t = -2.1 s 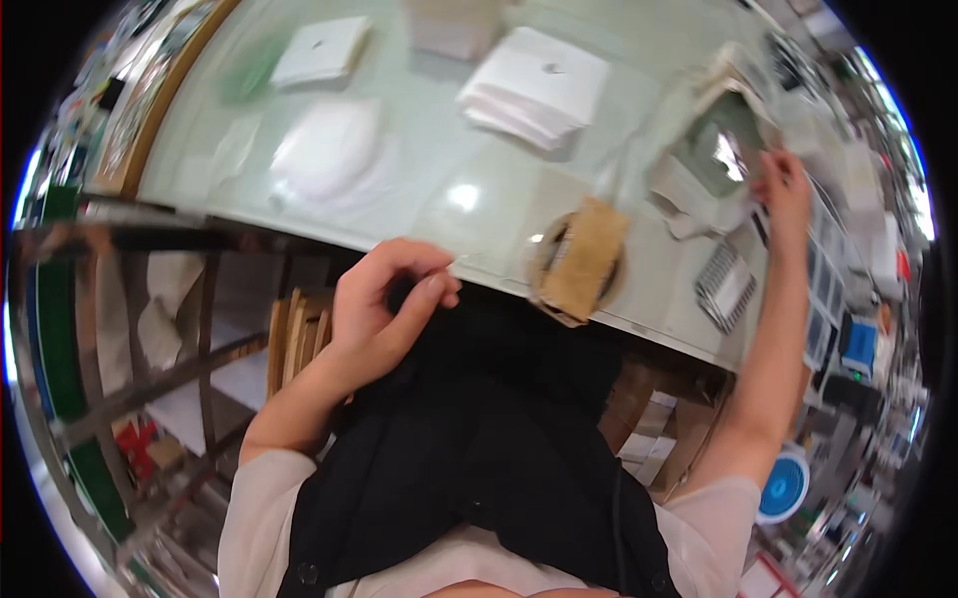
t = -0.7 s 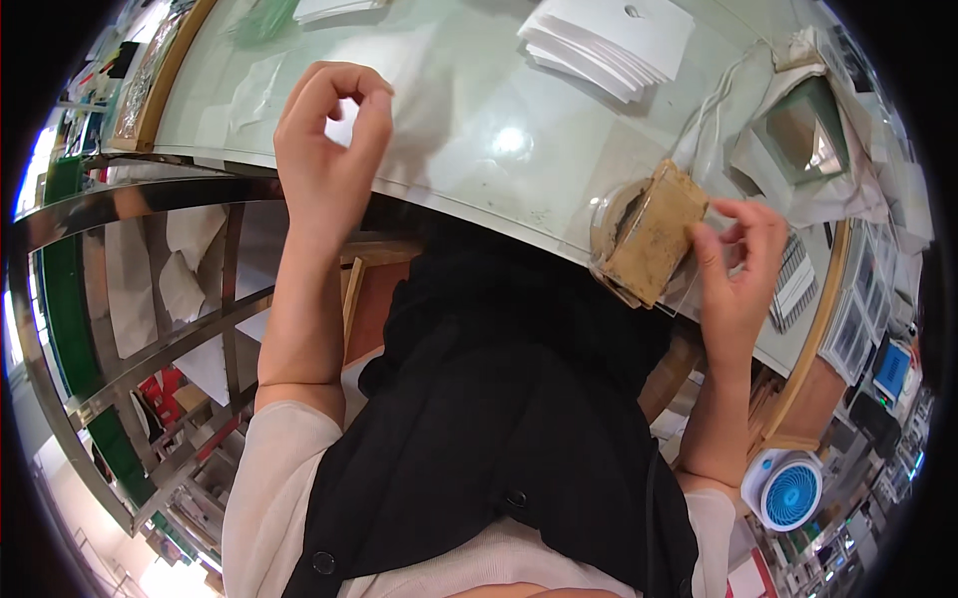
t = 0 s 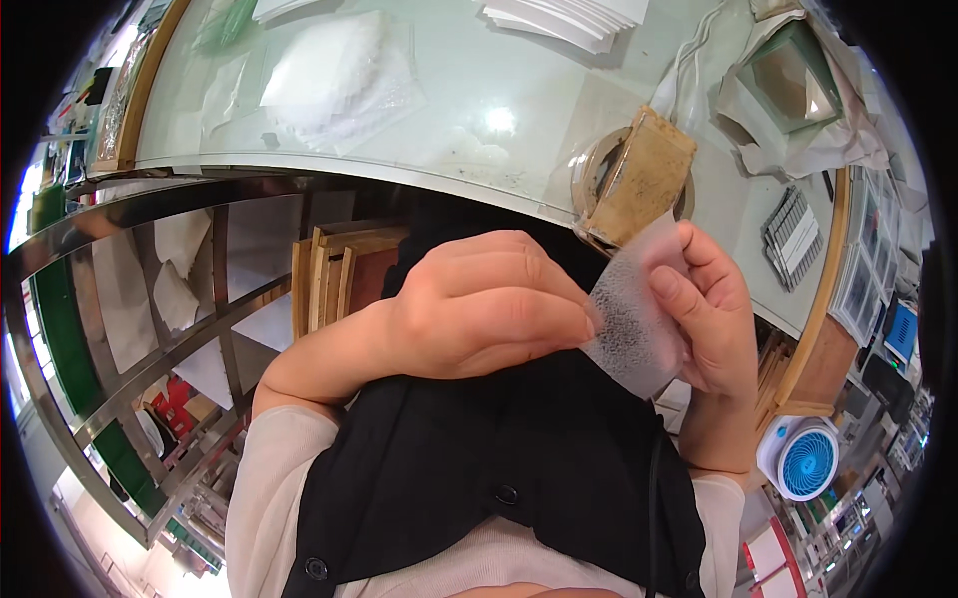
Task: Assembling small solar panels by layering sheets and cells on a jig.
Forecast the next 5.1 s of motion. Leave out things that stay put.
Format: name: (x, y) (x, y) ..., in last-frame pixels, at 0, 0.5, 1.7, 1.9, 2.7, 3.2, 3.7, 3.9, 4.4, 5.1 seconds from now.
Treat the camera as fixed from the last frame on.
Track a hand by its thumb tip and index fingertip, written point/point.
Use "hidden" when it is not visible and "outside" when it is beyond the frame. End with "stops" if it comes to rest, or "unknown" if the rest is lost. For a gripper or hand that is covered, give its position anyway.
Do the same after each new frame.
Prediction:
translucent film sheet: (638, 306) (637, 192) (634, 192) (634, 192) hidden hidden hidden hidden hidden hidden
striped solar cell: hidden hidden (797, 235) (818, 249) (638, 188) (638, 187) (638, 189) (639, 191) (635, 185) (639, 193)
left hand: (567, 324)/(587, 317) (566, 220)/(581, 210) (530, 241)/(536, 195) (531, 235)/(540, 193) (574, 235)/(578, 209) (570, 230)/(572, 216) (570, 228)/(574, 214) (567, 229)/(575, 218) (564, 231)/(564, 199) (513, 215)/(508, 203)
right hand: (664, 263)/(652, 248) (692, 171)/(690, 139) (778, 259)/(817, 215) (789, 264)/(831, 220) (708, 168)/(706, 147) (705, 171)/(704, 147) (705, 169)/(704, 143) (705, 171)/(704, 144) (724, 163)/(711, 138) outside

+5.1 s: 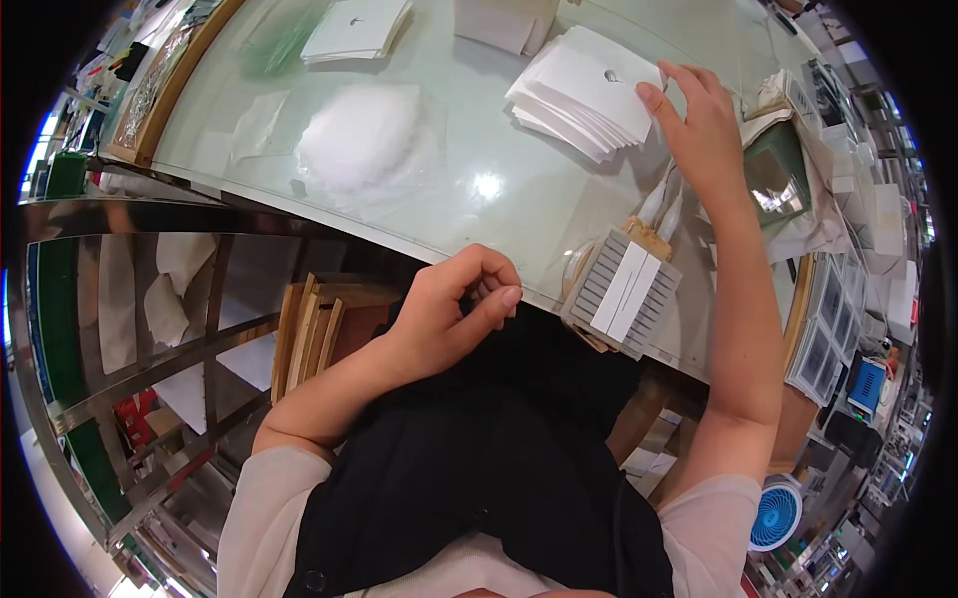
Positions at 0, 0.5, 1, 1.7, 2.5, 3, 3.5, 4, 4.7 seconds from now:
striped solar cell: (624, 292) (624, 292) (624, 292) (631, 291) (639, 290) (629, 300) (610, 296) (613, 297) (652, 333)
white backing sheet with hole: (602, 78) (601, 286) (625, 342) (621, 287) (640, 290) (630, 301) (611, 296) (613, 297) (652, 333)
left hand: (513, 297)/(510, 287) (486, 294)/(477, 241) (535, 351)/(533, 329) (559, 306)/(532, 264) (552, 329)/(576, 301) (549, 327)/(569, 285) (558, 318)/(558, 260) (561, 319)/(560, 294) (576, 365)/(590, 326)
right hand: (648, 87)/(664, 65) (723, 287)/(734, 270) (707, 352)/(705, 338) (682, 265)/(683, 241) (712, 314)/(704, 288) (701, 302)/(685, 271) (667, 288)/(673, 254) (669, 290)/(675, 262) (686, 346)/(692, 306)

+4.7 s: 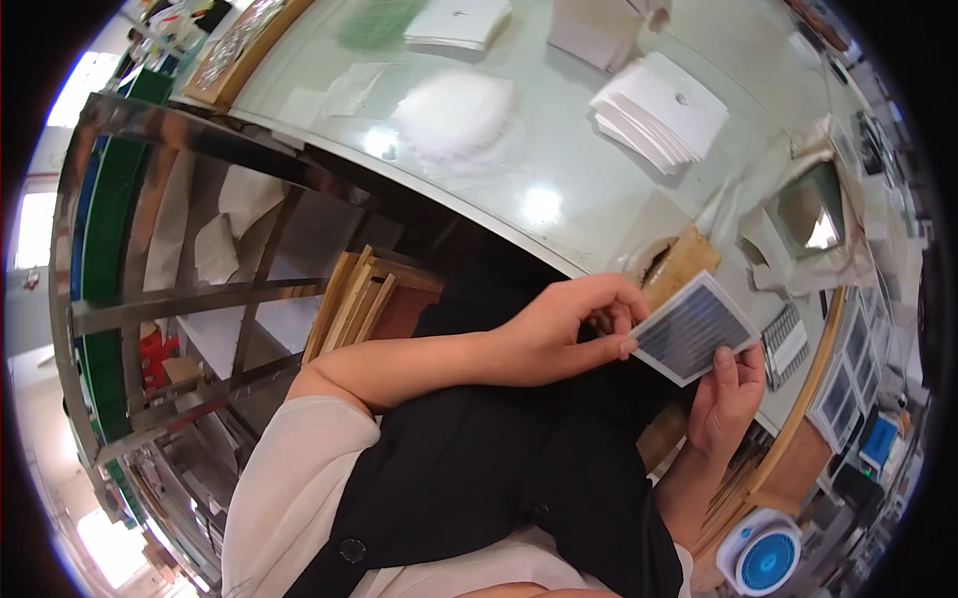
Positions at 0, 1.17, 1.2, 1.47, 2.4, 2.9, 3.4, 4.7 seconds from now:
striped solar cell: (695, 329) (674, 303) (675, 303) (677, 307) (660, 302) (674, 308) (673, 306) (844, 423)
white backing sheet with hole: (695, 329) (674, 303) (675, 303) (677, 307) (660, 302) (674, 308) (673, 306) (843, 422)
left hand: (624, 348)/(641, 313) (610, 302)/(620, 272) (610, 302)/(620, 272) (618, 310)/(636, 277) (619, 296)/(622, 262) (613, 314)/(629, 260) (610, 327)/(623, 294) (594, 296)/(595, 275)
right hand: (723, 348)/(731, 312) (706, 322)/(727, 294) (708, 324)/(729, 294) (712, 328)/(734, 296) (689, 307)/(717, 272) (710, 338)/(724, 306) (711, 335)/(709, 317) (852, 422)/(855, 419)

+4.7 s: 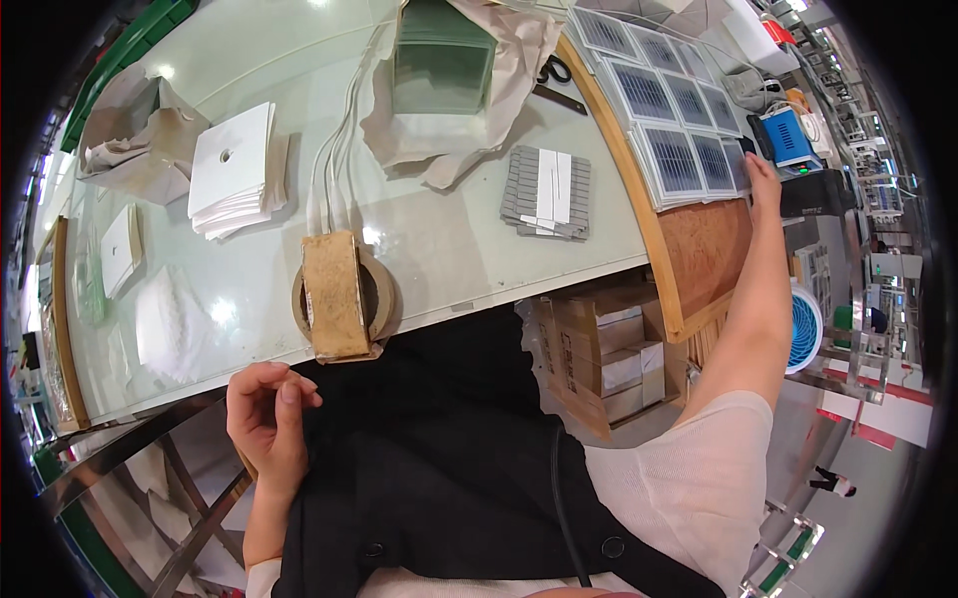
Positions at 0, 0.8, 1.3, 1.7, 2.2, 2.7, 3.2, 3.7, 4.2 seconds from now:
clear glass pane: (443, 63) (443, 63) (482, 46) (396, 122) (365, 282) (306, 308) (306, 308) (330, 302) (314, 312)
translucent film sheet: hidden hidden hidden (169, 310) (158, 329) (297, 445) (358, 369) (422, 305) (417, 319)
left hand: (290, 383)/(280, 366) (311, 390)/(307, 376) (182, 347)/(165, 338) (164, 312)/(159, 316) (145, 345)/(147, 339) (286, 441)/(274, 418) (337, 418)/(321, 408) (317, 351)/(289, 325) (310, 356)/(294, 337)
right hand: (746, 156)/(747, 150) (505, 82)/(512, 46) (559, 1)/(550, 7) (432, 162)/(426, 170) (366, 250)/(373, 217) (325, 421)/(325, 318) (380, 317)/(375, 309) (385, 239)/(394, 242) (392, 261)/(405, 255)

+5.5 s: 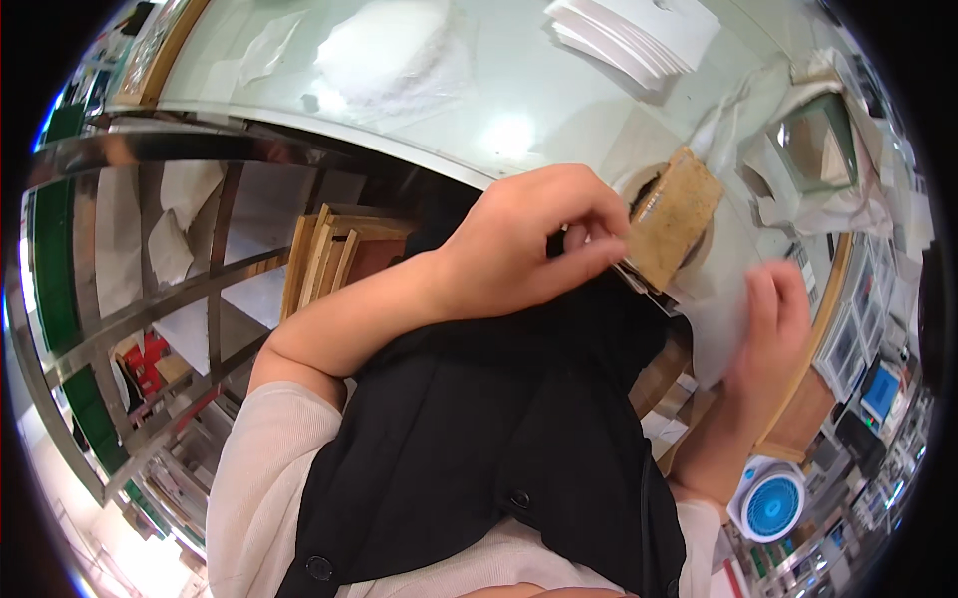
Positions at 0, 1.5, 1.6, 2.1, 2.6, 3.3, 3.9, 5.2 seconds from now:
translucent film sheet: (721, 321) (666, 231) (665, 230) (662, 225) (664, 225) (655, 220) (658, 222) hidden
striped solar cell: (798, 285) (798, 285) (798, 285) (798, 285) (798, 285) (793, 284) (793, 288) (669, 222)
left hand: (604, 248)/(612, 225) (591, 246)/(605, 235) (593, 245)/(607, 234) (599, 249)/(611, 237) (593, 250)/(612, 230) (586, 246)/(596, 222) (578, 243)/(591, 222) (599, 247)/(608, 221)
right hand: (754, 278)/(750, 277) (720, 209)/(723, 181) (716, 210)/(718, 186) (714, 205)/(717, 181) (723, 239)/(731, 215) (772, 312)/(816, 268) (781, 308)/(815, 272) (708, 230)/(745, 184)

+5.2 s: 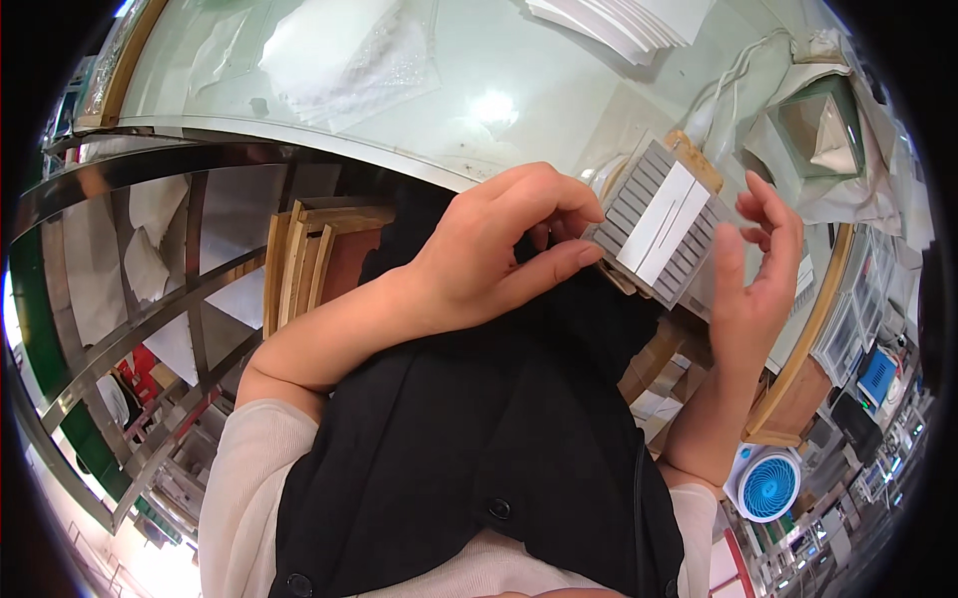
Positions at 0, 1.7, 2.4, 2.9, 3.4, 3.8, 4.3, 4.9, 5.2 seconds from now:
white backing sheet with hole: hidden hidden hidden outside (760, 49) (670, 297) (736, 327) (760, 311) (744, 436)
left hand: (581, 248)/(591, 220) (584, 248)/(593, 230) (529, 193)/(524, 188) (520, 221)/(513, 217) (505, 198)/(497, 154) (526, 237)/(530, 204) (571, 239)/(559, 205) (575, 260)/(547, 213) (617, 443)/(664, 409)

